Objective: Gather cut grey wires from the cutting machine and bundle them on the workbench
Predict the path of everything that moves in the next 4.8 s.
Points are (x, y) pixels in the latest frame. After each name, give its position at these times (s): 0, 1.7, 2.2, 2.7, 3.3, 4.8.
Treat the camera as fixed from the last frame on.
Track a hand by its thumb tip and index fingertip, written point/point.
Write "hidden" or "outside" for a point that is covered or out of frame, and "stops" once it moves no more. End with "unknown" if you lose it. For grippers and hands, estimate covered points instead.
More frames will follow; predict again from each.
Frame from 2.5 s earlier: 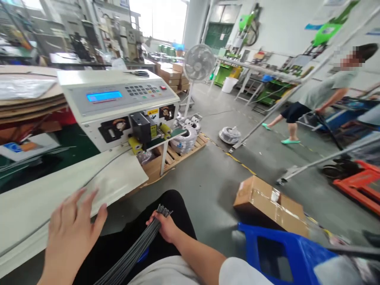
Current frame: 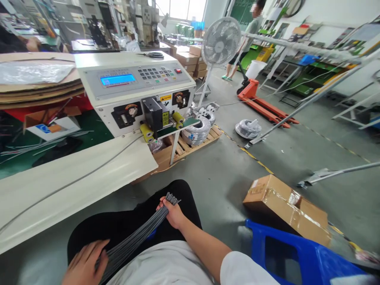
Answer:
bundle of grey wires: (137, 237) (135, 235) (131, 243) (135, 237) (134, 236) (131, 238)
grey wire: (68, 184) (72, 269) hidden hidden hidden hidden
grey wire: hidden (78, 184) (78, 184) (78, 184) (78, 184) (70, 278)
left hand: (101, 254)/(109, 243) (129, 248)/(132, 243) unknown

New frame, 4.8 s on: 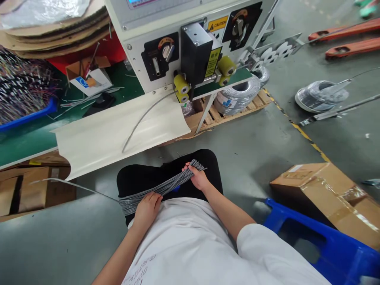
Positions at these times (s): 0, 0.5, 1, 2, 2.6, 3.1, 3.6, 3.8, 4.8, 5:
grey wire: (122, 201) (130, 194) hidden hidden hidden hidden hidden hidden hidden hidden
grey wire: (144, 116) (144, 116) (144, 116) (125, 158) (118, 196) hidden hidden hidden hidden hidden
grey wire: hidden hidden hidden hidden (115, 150) (115, 150) (115, 150) (115, 150) (116, 159) (118, 176)
left hand: (160, 198)/(161, 198) (156, 199)/(156, 194) (151, 195)/(154, 189) (133, 158)/(130, 152) (163, 195)/(163, 195) unknown

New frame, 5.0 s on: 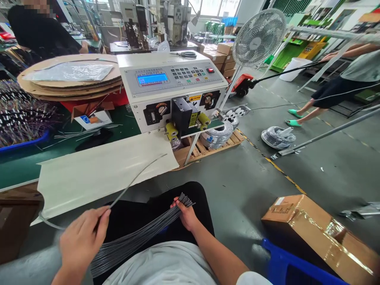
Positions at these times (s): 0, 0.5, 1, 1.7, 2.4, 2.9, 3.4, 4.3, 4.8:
bundle of grey wires: (142, 236) (144, 233) (146, 232) (143, 239) (146, 231) (151, 228) (145, 234) stops
grey wire: (101, 214) (93, 261) hidden hidden hidden hidden hidden hidden hidden
grey wire: hidden (150, 135) (150, 135) (150, 135) (110, 185) (108, 233) (97, 271) hidden hidden
left hand: (109, 211)/(109, 208) (136, 251)/(135, 252) (137, 240)/(136, 242) (137, 172)/(130, 156) (126, 185)/(121, 171) (114, 233)/(117, 228) (129, 257)/(131, 253) (117, 226)/(120, 221) (147, 166)/(139, 147)

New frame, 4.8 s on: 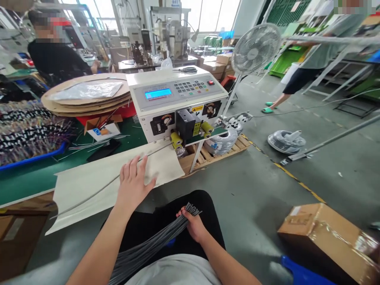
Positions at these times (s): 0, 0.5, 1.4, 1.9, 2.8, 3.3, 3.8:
bundle of grey wires: (153, 244) (150, 245) (154, 241) (150, 246) (151, 250) (165, 239) (157, 244)
grey wire: (116, 178) (116, 185) (108, 266) (88, 280) hidden hidden hidden
left hand: (153, 176)/(146, 157) (145, 187)/(138, 170) (154, 250)/(153, 248) (107, 261)/(109, 257) (144, 186)/(139, 171) unknown

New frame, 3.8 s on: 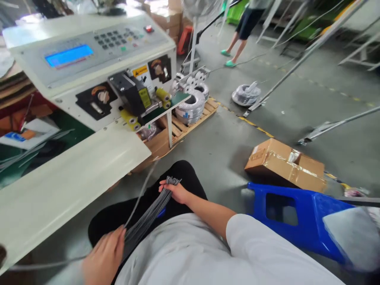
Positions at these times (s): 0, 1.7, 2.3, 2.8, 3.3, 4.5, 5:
grey wire: hidden (16, 199) (16, 199) (47, 216) (100, 254) hidden hidden

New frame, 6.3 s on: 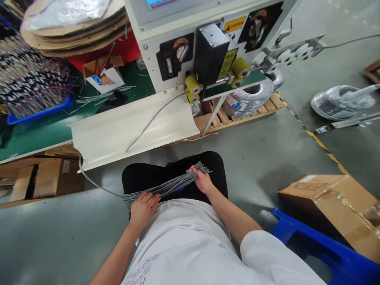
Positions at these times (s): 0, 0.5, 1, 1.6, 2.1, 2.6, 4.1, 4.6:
grey wire: (134, 199) (120, 202) hidden hidden hidden hidden hidden hidden
grey wire: (153, 118) (153, 118) (153, 118) (140, 134) (132, 185) (134, 206) hidden hidden
grey wire: hidden hidden hidden hidden hidden (170, 101) (170, 101) (134, 146)
left hand: (158, 200)/(160, 196) (129, 195)/(134, 194) (145, 163)/(148, 155) (148, 143)/(140, 127) (130, 185)/(133, 182) (152, 205)/(155, 201) (138, 189)/(143, 186) (153, 146)/(146, 132)

